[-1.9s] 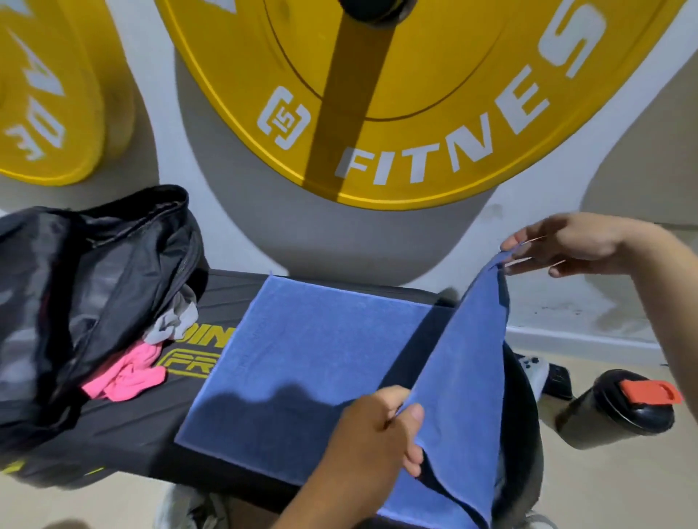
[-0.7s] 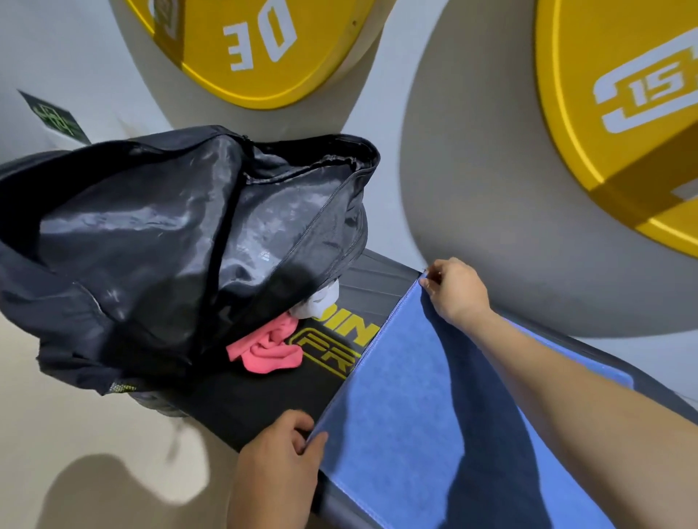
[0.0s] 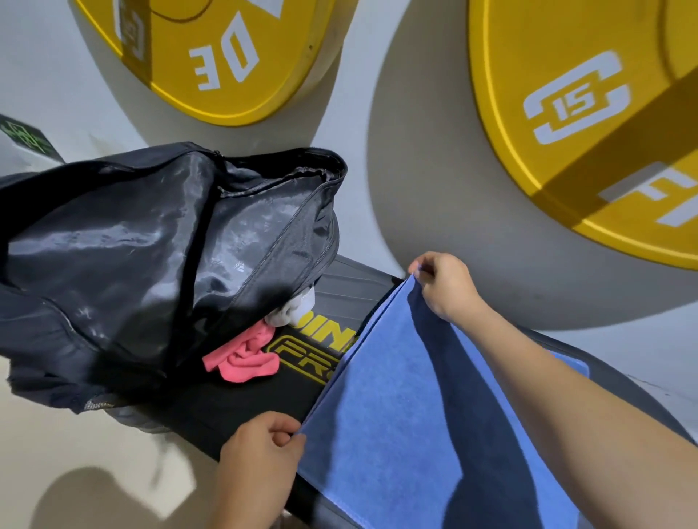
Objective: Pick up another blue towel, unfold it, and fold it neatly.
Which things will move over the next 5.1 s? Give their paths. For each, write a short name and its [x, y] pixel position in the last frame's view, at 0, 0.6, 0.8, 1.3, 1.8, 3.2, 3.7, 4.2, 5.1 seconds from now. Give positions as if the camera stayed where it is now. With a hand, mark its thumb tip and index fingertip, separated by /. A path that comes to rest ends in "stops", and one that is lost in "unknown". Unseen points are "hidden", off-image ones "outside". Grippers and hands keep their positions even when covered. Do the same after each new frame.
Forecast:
blue towel: [436, 420] outside hidden outside [475, 462] [504, 440] [513, 458] [517, 462] [509, 470]
left hand: [307, 435]/[304, 430] [222, 477]/outside unknown
right hand: [424, 269]/[412, 276] outside unknown

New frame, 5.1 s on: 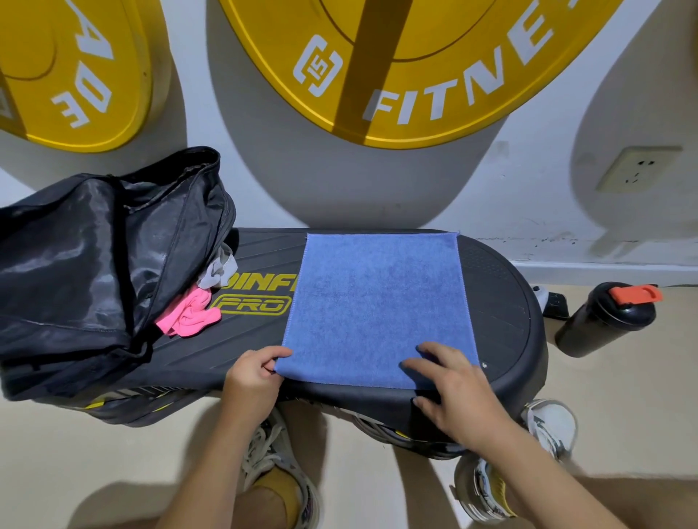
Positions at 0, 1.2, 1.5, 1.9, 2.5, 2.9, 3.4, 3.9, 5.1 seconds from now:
blue towel: [380, 305] [380, 360] [377, 332] [371, 311] [368, 315] [373, 315] [373, 313] [374, 318] [385, 315]
left hand: [273, 374]/[291, 355] [273, 419]/[277, 428] [275, 334]/[278, 347] [281, 281]/[285, 296] [285, 279]/[279, 289] [363, 313]/[349, 293] [370, 311]/[356, 282] [313, 303]/[309, 286] [395, 405]/[402, 394]
right hand: [417, 405]/[404, 367] [500, 427]/[517, 421] [472, 323]/[469, 334] [454, 264]/[453, 276] [449, 271]/[453, 272] [450, 270]/[452, 265] [382, 312]/[384, 297] [434, 284]/[422, 265] [450, 268]/[439, 265]

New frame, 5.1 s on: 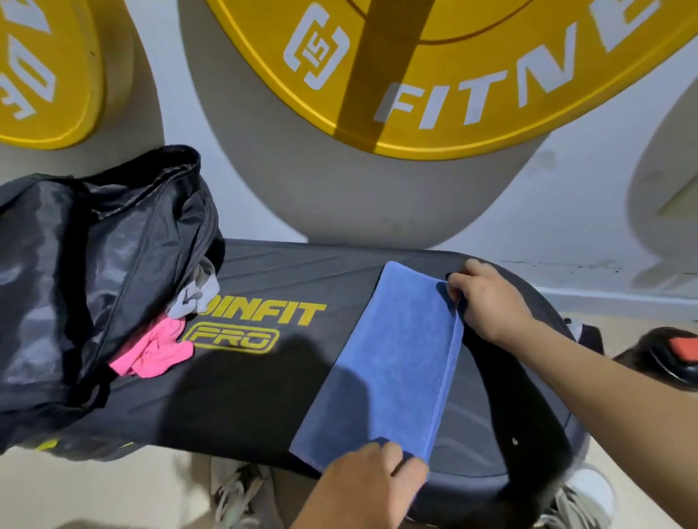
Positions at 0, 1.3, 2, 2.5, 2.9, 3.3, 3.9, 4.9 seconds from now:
blue towel: [390, 365] [407, 397] [405, 411] [406, 413] [384, 475] [407, 462] [402, 427] [414, 414]
left hand: [400, 499]/[409, 485] [339, 464]/[316, 469] [346, 492]/[369, 489] outside/[386, 493] outside [380, 443]/[383, 436] [366, 388]/[347, 394] [421, 431]/[406, 384]
right hand: [473, 305]/[460, 301] [450, 454]/[470, 441] [431, 510]/[453, 500] [428, 523]/[420, 502] [403, 485]/[385, 437] [396, 513]/[381, 470] [434, 395]/[435, 398] [436, 362]/[440, 380]

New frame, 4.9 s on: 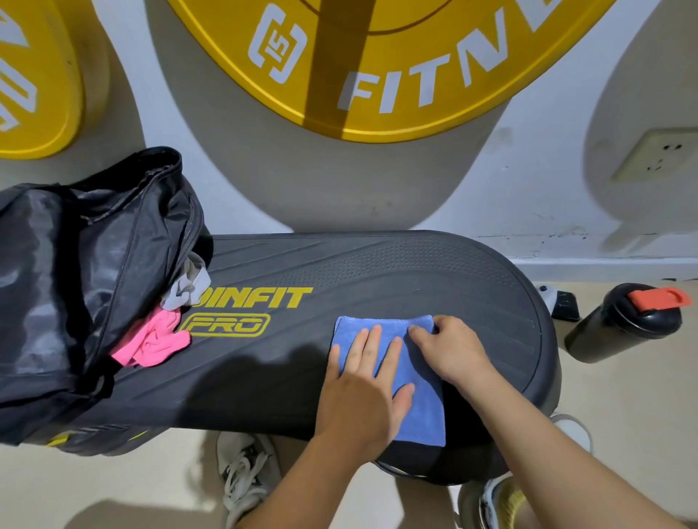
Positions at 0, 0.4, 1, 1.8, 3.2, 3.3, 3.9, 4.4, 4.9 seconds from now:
blue towel: [398, 376] [393, 378] [392, 382] [359, 346] [365, 374] [365, 374] [365, 370] [366, 395] [371, 390]
left hand: [404, 390]/[390, 352] [386, 359]/[382, 326] [369, 347]/[370, 308] [321, 396]/[349, 359] [355, 388]/[350, 352] [361, 403]/[361, 379] [355, 439]/[351, 402] [352, 425]/[336, 427] [337, 375]/[325, 371]
right hand: [415, 329]/[420, 344] [417, 327]/[427, 329] [401, 351]/[412, 339] [422, 385]/[396, 366] [368, 394]/[375, 363] [366, 395]/[373, 364] [379, 441]/[385, 402] [385, 426]/[391, 420] [393, 369]/[401, 372]

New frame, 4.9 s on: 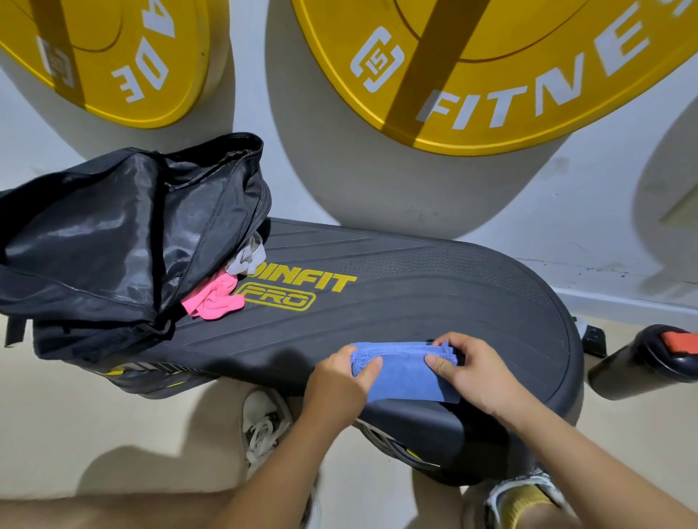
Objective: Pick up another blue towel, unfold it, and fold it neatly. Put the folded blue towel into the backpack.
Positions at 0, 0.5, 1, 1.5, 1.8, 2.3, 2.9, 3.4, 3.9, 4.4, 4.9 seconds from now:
blue towel: [404, 372] [407, 366] [389, 346] [405, 336] [388, 342] [346, 456] [131, 359] [168, 186] [190, 214] [103, 217] hidden
black backpack: [131, 249] [131, 249] [131, 249] [131, 249] [131, 249] [131, 249] [131, 249] [139, 257] [155, 248] [149, 235] [150, 237]
left hand: [375, 353]/[363, 349] [390, 346]/[386, 325] [396, 367]/[402, 354] [407, 341]/[401, 326] [399, 325]/[386, 306] [314, 389]/[323, 332] [100, 260]/[113, 233] [156, 224]/[151, 192] [56, 183]/[83, 159] [40, 173]/[64, 150] [134, 210]/[125, 170]
right hand: [427, 357]/[434, 361] [422, 345]/[435, 354] [412, 364]/[403, 343] [418, 328]/[420, 322] [396, 310]/[383, 328] [319, 416]/[320, 378] [109, 332]/[109, 327] [168, 163]/[177, 152] [194, 199]/[201, 191] [101, 236]/[119, 228] [160, 203]/[154, 205]

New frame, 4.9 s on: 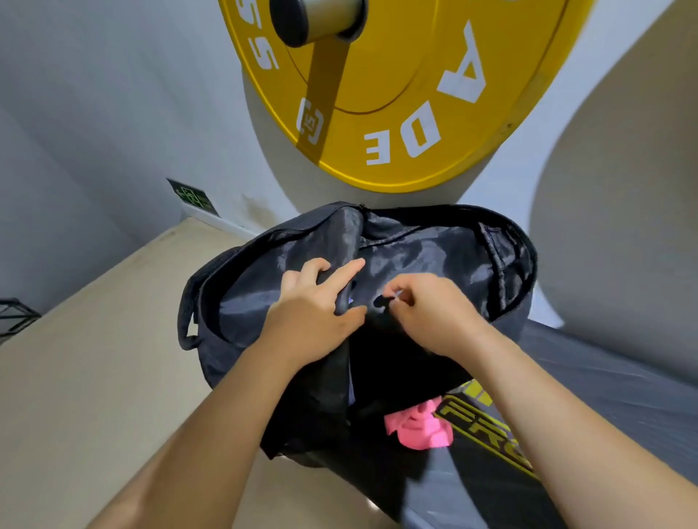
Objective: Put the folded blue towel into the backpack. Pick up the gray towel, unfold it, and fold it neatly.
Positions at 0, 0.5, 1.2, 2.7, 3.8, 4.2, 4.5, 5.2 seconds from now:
black backpack: [354, 316] [345, 311] [332, 300] [311, 316] stops
gray towel: [463, 374] [463, 374] [454, 357] [638, 366] hidden hidden hidden outside
pink towel: [420, 425] [420, 425] [420, 425] [420, 425] [420, 425] [420, 425] [420, 425] [441, 399]
left hand: [365, 305]/[362, 252] [400, 388]/[395, 291] [379, 288]/[361, 303] [656, 175]/[567, 269] [524, 151]/[548, 150] outside outside [498, 403]/[515, 373]
right hand: [391, 296]/[379, 294] [458, 353]/[447, 348] [444, 369]/[450, 361] [553, 387]/[542, 238] unknown

